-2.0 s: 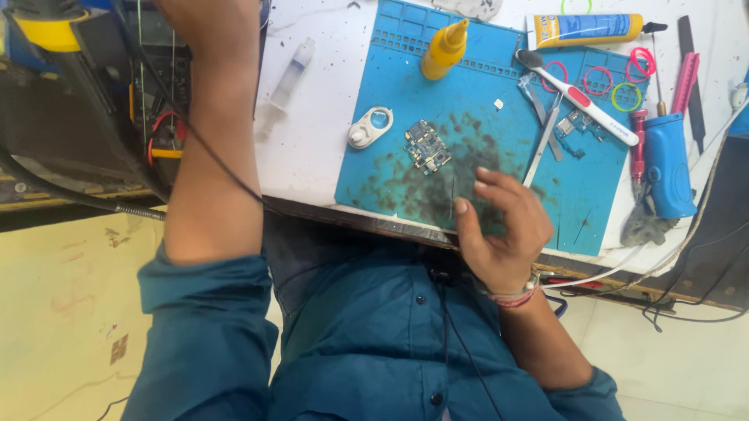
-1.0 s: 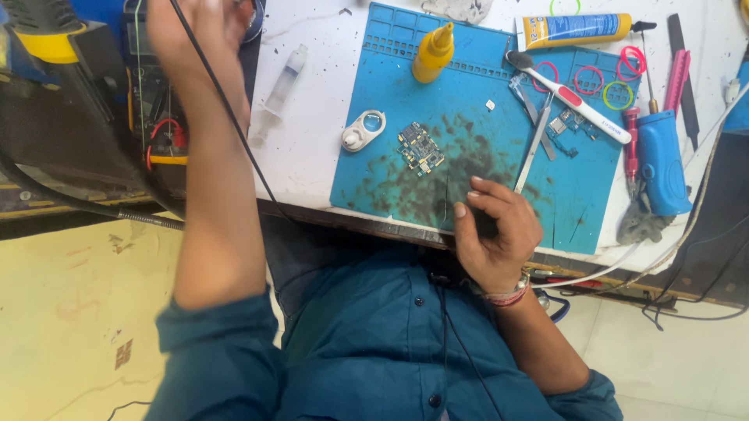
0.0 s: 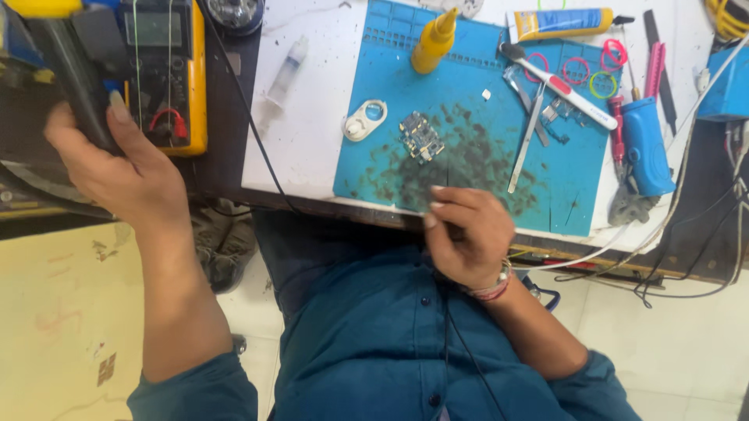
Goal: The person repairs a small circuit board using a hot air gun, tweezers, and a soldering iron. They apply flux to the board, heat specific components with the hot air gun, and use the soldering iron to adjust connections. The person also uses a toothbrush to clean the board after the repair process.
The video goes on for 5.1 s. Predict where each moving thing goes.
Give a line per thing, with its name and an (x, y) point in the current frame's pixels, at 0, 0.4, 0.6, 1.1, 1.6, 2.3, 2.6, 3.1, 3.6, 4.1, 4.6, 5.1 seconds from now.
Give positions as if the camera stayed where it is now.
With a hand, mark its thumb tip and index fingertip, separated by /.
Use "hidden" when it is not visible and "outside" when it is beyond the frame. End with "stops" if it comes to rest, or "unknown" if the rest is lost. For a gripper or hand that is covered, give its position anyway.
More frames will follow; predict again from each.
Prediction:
black and yellow hot air gun: (73, 72) (273, 126) (360, 172) (340, 188) (302, 161) (338, 46) (372, 54) outside (362, 10) (371, 17) (356, 14) (343, 8)
long pointed metal tweezers: (527, 137) (527, 137) (527, 137) (527, 137) (527, 137) (521, 115) (541, 134) (560, 141) (509, 167) (498, 161) (469, 129) (481, 141)
small circuit board with gold contacts: (421, 137) (421, 137) (421, 137) (421, 137) (422, 126) (432, 123) (432, 123) (432, 123) (432, 123) (432, 123) (430, 103) (415, 76)
left hand: (111, 109)/(87, 96) (273, 170)/(238, 147) (331, 229)/(310, 205) (306, 255)/(280, 181) (284, 162)/(255, 135) (409, 46)/(374, 76) (442, 64)/(405, 78) outside/(420, 37) (419, 7)/(403, 42) (429, 15)/(413, 45) (411, 13)/(390, 46) (407, 6)/(391, 43)
right hand: (434, 208)/(440, 206) (349, 233)/(331, 225) (355, 205)/(323, 182) (362, 226)/(349, 217) (426, 157)/(442, 125) (522, 142)/(532, 144) (539, 156)/(554, 145) (553, 167)/(560, 146) (482, 165)/(494, 152) (467, 164)/(473, 152) (427, 157)/(447, 121) (466, 144)/(476, 124)

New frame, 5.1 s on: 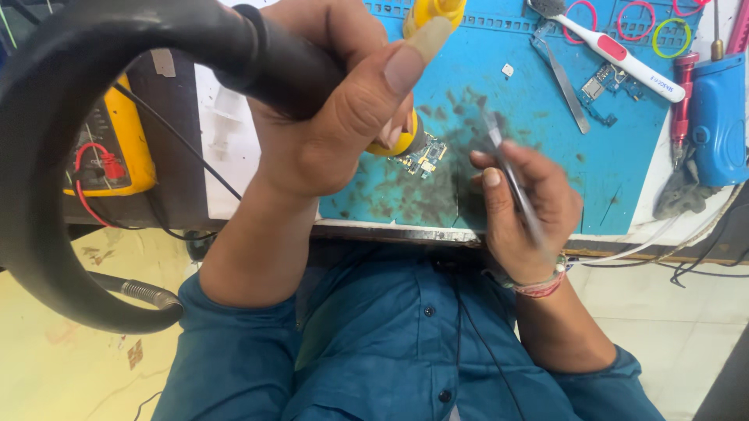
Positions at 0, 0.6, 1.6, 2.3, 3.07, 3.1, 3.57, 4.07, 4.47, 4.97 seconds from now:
black and yellow hot air gun: (304, 80) (305, 75) (301, 65) (304, 67) stops
long pointed metal tweezers: (513, 181) (503, 188) (516, 188) (500, 193) stops
left hand: (404, 62)/(384, 101) (400, 59)/(387, 93) (395, 45)/(374, 87) (402, 41)/(375, 91) (398, 48)/(380, 94) (399, 48)/(381, 95) (406, 43)/(378, 97) (405, 42)/(377, 96) (402, 48)/(380, 95) (402, 49)/(381, 95)
right hand: (492, 169)/(506, 143) (467, 177)/(478, 162) (479, 173)/(491, 165) (464, 174)/(475, 169) stops

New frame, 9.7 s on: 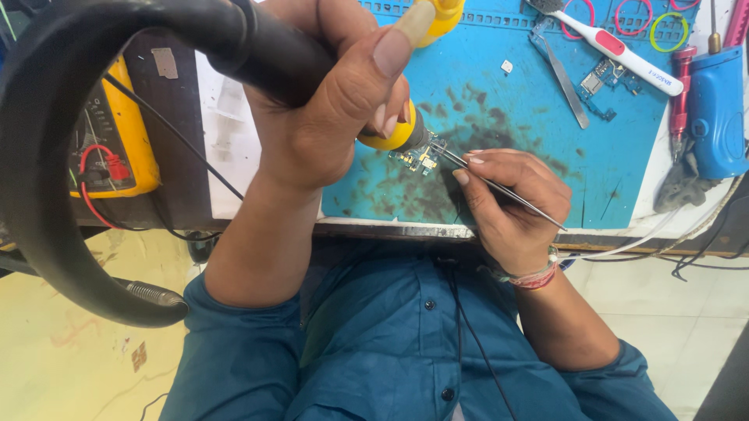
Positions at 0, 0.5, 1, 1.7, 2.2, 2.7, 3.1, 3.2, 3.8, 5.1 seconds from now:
black and yellow hot air gun: (297, 68) (297, 69) (295, 71) (296, 72) (296, 72) (295, 72) (294, 72) (295, 72) (296, 74) (249, 85)
left hand: (394, 47)/(374, 91) (391, 47)/(375, 91) (388, 51)/(377, 92) (388, 53)/(373, 93) (388, 53)/(373, 93) (388, 53)/(373, 93) (389, 50)/(373, 91) (391, 50)/(375, 91) (386, 54)/(374, 96) (330, 55)/(322, 95)

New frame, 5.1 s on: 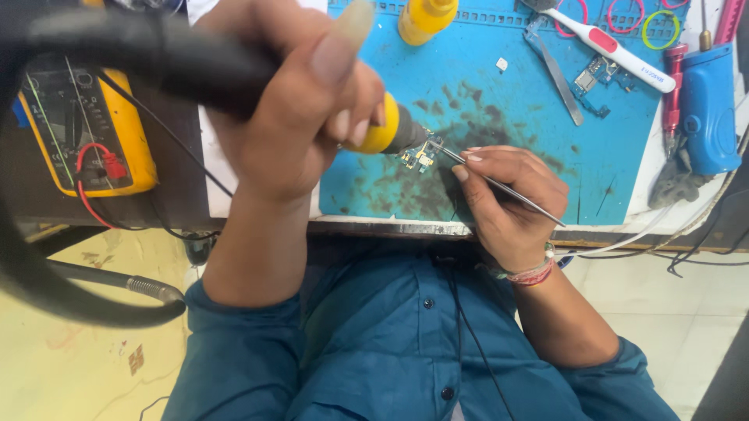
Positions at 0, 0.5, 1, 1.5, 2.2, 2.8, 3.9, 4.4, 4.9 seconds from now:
black and yellow hot air gun: (243, 80) (204, 228) outside outside outside stops
left hand: (324, 50)/(317, 91) (94, 277)/(133, 267) outside outside/(2, 129) (381, 187)/(381, 123) (419, 175)/(392, 136) stops
right hand: (461, 167)/(473, 159) (464, 163)/(476, 155) (466, 170)/(478, 159) (465, 171)/(478, 160) (473, 171)/(490, 154) (478, 166)/(490, 151) (472, 163)/(481, 154) stops

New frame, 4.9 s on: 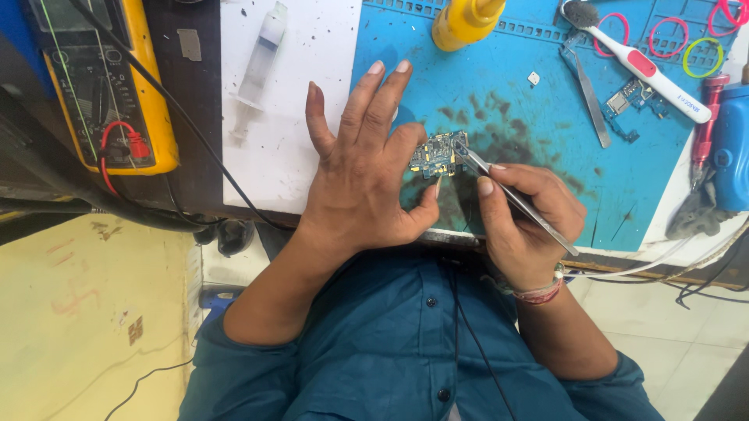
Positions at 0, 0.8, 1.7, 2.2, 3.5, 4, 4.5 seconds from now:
long pointed metal tweezers: (517, 200) (517, 199) (516, 201) (514, 201) (506, 210) stops
right hand: (488, 178)/(499, 171) (485, 178)/(496, 171) (486, 180)/(497, 170) (481, 180)/(493, 171) (478, 184)/(491, 178) stops

